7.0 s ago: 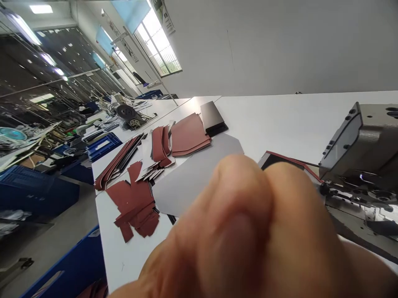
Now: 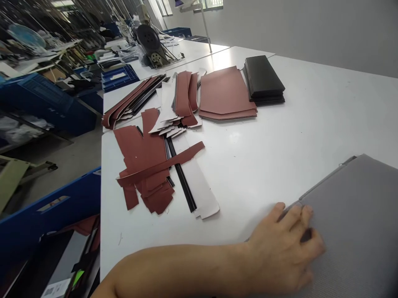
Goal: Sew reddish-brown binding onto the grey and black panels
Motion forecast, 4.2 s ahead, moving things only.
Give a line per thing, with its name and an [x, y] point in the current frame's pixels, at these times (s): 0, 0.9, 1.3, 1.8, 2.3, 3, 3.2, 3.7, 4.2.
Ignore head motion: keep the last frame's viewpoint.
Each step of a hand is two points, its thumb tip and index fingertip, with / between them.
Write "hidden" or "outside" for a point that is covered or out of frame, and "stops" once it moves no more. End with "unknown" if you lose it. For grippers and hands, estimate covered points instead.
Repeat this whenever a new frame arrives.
reddish-brown panel with grey backing: [354, 236] outside outside [383, 297] [389, 289] outside outside outside outside
left hand: [313, 266]/[315, 235] [296, 247]/[317, 230] outside/[364, 289] outside outside unknown

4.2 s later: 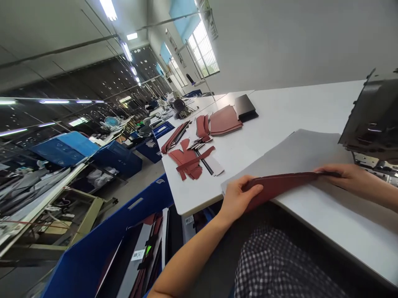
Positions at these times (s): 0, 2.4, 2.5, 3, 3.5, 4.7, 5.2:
reddish-brown panel with grey backing: [286, 161] [214, 129] stops
grey and black panel with reddish-brown face and binding: hidden [254, 175] [253, 177] [257, 180] [262, 187] [267, 199] [277, 180]
blue-handled thread snips: outside outside outside hidden hidden [354, 193] [360, 202]
left hand: [263, 188]/[262, 184] [311, 186]/[312, 160] [300, 189]/[303, 164] [299, 164]/[302, 155] [297, 173]/[300, 160] [290, 178]/[284, 168] unknown

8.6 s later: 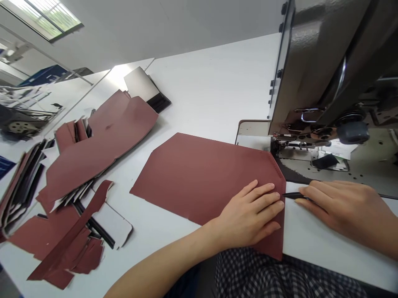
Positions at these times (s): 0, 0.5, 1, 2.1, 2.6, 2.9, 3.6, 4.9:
grey and black panel with reddish-brown face and binding: [211, 182] [212, 186] [210, 188] [214, 191] [209, 181] [207, 181] [206, 179] hidden
blue-handled thread snips: [298, 196] [304, 196] [296, 198] [334, 229] [294, 237] [288, 236] [295, 226] hidden
left hand: [281, 228]/[283, 207] [284, 235]/[285, 217] [285, 236]/[284, 211] [257, 247]/[262, 246] [270, 238]/[269, 233] [269, 238]/[270, 232] [272, 239]/[276, 228] unknown
right hand: [300, 199]/[304, 196] [300, 199]/[305, 195] [302, 199]/[310, 203] [330, 232]/[325, 218] [296, 246]/[300, 239] [296, 247]/[301, 244] [299, 234]/[307, 230] unknown

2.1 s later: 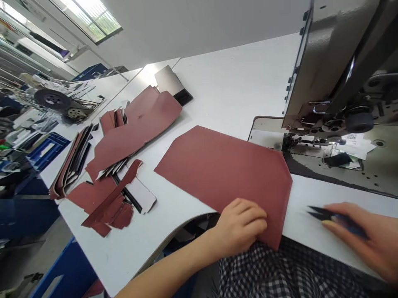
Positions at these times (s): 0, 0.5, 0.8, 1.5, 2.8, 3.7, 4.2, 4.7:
grey and black panel with reddish-brown face and binding: [225, 175] [222, 166] [220, 166] [219, 164] [116, 247] [164, 271] outside outside
blue-handled thread snips: [336, 219] [296, 222] [290, 220] [298, 212] [284, 229] [238, 171] [252, 268] hidden
left hand: [260, 226]/[264, 227] [273, 220]/[273, 216] [272, 219]/[273, 216] [275, 222]/[279, 214] unknown
right hand: [330, 221]/[328, 210] [296, 228]/[301, 225] [296, 229]/[302, 229] [300, 218]/[309, 217] [249, 200]/[245, 170] [220, 177]/[228, 165] [248, 242]/[215, 235] unknown

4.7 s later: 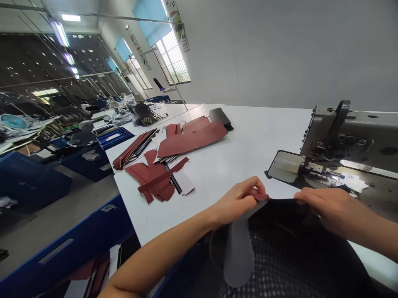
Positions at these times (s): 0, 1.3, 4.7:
grey and black panel with reddish-brown face and binding: [274, 232] [259, 231] [275, 260]
blue-handled thread snips: hidden [305, 243] [325, 270]
left hand: [257, 203]/[256, 202] [269, 195]/[264, 206] [312, 258]/[295, 253]

